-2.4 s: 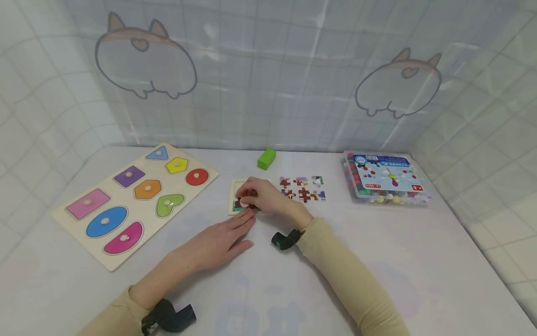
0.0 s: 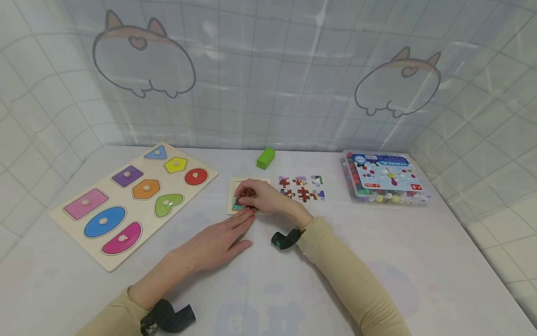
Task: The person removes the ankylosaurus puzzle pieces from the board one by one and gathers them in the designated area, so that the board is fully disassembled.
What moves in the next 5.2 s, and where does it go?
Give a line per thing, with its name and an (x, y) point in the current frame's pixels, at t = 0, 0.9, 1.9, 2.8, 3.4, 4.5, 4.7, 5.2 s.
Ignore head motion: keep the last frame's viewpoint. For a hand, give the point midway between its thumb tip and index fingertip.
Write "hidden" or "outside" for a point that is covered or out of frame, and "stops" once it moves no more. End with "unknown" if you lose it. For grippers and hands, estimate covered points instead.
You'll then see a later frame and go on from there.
brown and green ankylosaurus corner puzzle piece: (238, 203) (239, 197) (291, 211) stops
right hand: (229, 200) (235, 193) (284, 205) (280, 211) stops

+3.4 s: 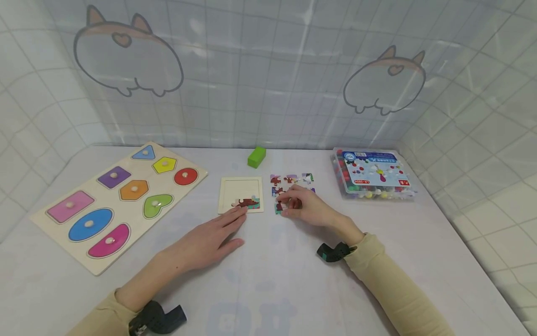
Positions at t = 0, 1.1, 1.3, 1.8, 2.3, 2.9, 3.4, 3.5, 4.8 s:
left hand: (236, 231) (237, 231) (242, 233) (248, 232) unknown
right hand: (272, 208) (272, 208) (272, 208) (271, 209) (272, 208) (273, 200) (247, 193) (240, 194) (233, 200)

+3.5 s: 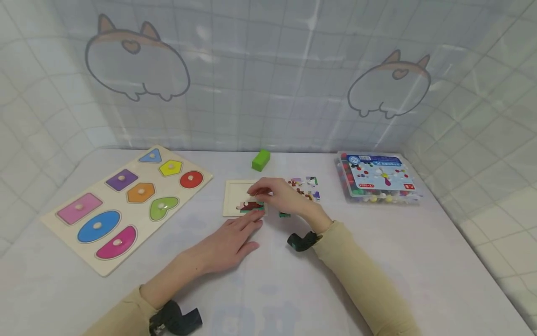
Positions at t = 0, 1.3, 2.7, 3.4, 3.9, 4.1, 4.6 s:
right hand: (245, 197) (238, 203) stops

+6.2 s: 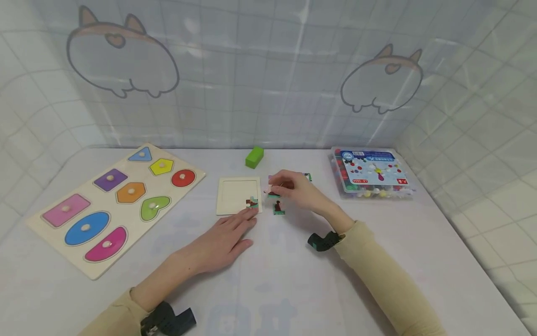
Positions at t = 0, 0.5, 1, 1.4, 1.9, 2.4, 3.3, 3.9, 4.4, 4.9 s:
brown and green ankylosaurus edge puzzle piece: (274, 193) (298, 200) (299, 208) stops
right hand: (262, 188) (289, 197) (292, 205) (290, 207) stops

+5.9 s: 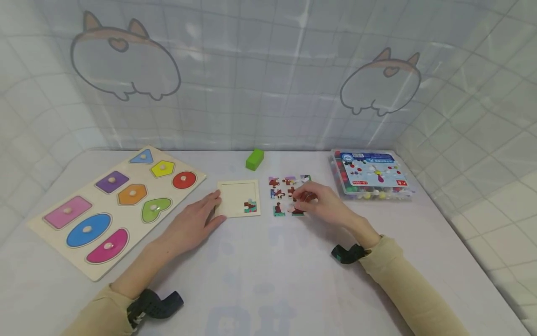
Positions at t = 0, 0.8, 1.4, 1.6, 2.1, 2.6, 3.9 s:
right hand: (286, 203) (239, 205) stops

